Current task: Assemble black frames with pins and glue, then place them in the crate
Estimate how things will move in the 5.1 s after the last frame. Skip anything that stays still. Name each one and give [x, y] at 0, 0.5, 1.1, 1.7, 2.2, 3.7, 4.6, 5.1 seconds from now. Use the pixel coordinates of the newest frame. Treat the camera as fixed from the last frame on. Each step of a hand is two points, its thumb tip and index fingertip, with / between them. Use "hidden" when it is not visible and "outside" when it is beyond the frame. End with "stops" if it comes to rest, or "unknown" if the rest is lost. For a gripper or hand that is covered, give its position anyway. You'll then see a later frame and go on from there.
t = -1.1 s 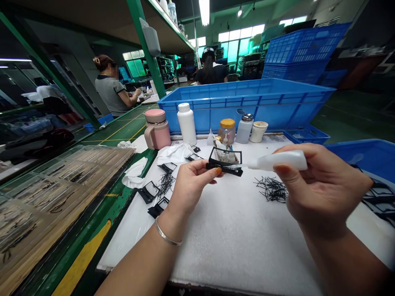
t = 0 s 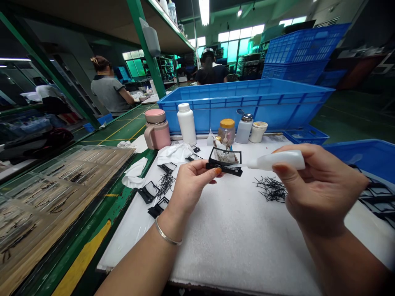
black plastic frame: [225, 162] [225, 162] [224, 161] [202, 146] [203, 148] [221, 160] [225, 163] [224, 162]
white glue squeeze bottle: [279, 161] [280, 161] [283, 161] [280, 146] [260, 161] stops
thin metal rod: hidden hidden hidden hidden hidden [275, 132] [236, 150] [240, 147]
left hand: [222, 167]/[221, 169] [222, 168]/[221, 169] [220, 167]/[220, 168] [200, 155]/[200, 154] [202, 156]/[202, 155] [218, 165]/[219, 167] [222, 168]/[223, 171] [221, 168]/[222, 170]
right hand: [268, 161]/[276, 156] [269, 162]/[277, 158] [275, 160]/[277, 159] [274, 146]/[279, 143] [258, 152]/[264, 142] [302, 116]/[291, 121] [253, 138]/[244, 141] [258, 134]/[250, 138]

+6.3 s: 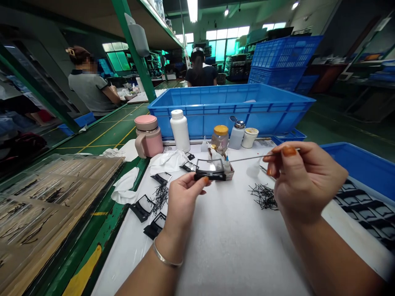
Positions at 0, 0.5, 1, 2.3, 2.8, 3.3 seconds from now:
black plastic frame: [210, 170] [202, 165] [211, 170] [219, 176] [200, 165] [208, 169]
thin metal rod: [262, 156] [219, 154] [245, 165] [240, 167] [235, 159] [228, 155]
left hand: [209, 177]/[208, 177] [202, 172]/[202, 171] [209, 177]/[209, 177] [217, 184]/[218, 183] [198, 172]/[199, 172] [206, 176]/[207, 175]
right hand: [280, 147]/[273, 150] [224, 158]/[222, 164] [260, 158]/[253, 159] [256, 161]/[249, 160] [248, 151]/[244, 154] [228, 156]/[226, 161]

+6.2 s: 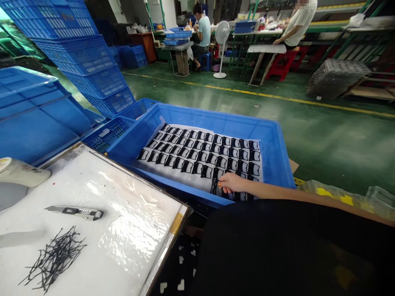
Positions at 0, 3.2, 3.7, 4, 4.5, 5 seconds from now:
right hand: [217, 187]/[218, 188] [229, 168]/[223, 161] [225, 203]/[221, 203] unknown

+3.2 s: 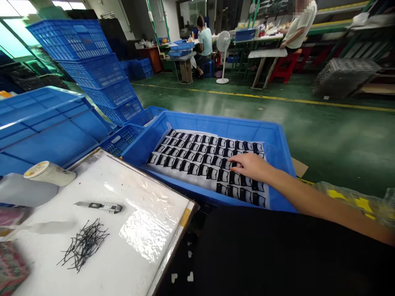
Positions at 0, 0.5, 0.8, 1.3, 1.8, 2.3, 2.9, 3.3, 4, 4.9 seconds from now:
right hand: [232, 169]/[227, 163] [228, 198]/[224, 199] unknown

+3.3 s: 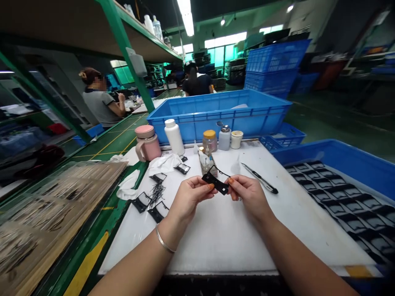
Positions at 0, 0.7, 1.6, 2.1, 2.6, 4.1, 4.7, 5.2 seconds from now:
black plastic frame: [216, 179] [225, 176] [231, 162] [218, 168] [208, 176] [207, 176] stops
left hand: [215, 184]/[211, 185] [213, 187]/[219, 182] [234, 194]/[238, 197] [215, 182]/[219, 180] [211, 182]/[213, 184] [206, 177]/[199, 168] [208, 178]/[204, 171] [208, 179]/[204, 172]
right hand: [228, 179]/[226, 186] [236, 174]/[237, 185] [236, 161]/[236, 167] [224, 172]/[223, 172] [217, 181]/[214, 179] [216, 182]/[215, 179] stops

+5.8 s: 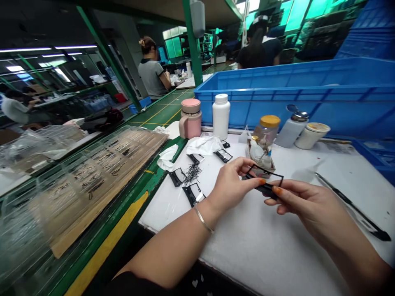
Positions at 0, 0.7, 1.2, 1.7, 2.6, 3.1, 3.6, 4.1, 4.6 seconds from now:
black plastic frame: [264, 181] [267, 180] [265, 181] [264, 180] [270, 186] [268, 187] [262, 186] [270, 188] [270, 185]
left hand: [266, 181]/[260, 169] [218, 161]/[221, 160] [194, 178]/[199, 182] [239, 168]/[239, 171] [257, 188]/[264, 183] [255, 188]/[263, 178] [252, 187]/[261, 175] [255, 189]/[267, 178] [257, 182]/[251, 174]
right hand: [273, 188]/[266, 184] [276, 186]/[271, 184] [274, 186]/[268, 183] [276, 183]/[269, 186] [274, 182]/[270, 187] [274, 185]/[267, 185] [271, 186]/[265, 184] [267, 191]/[266, 182] [272, 189]/[274, 182]

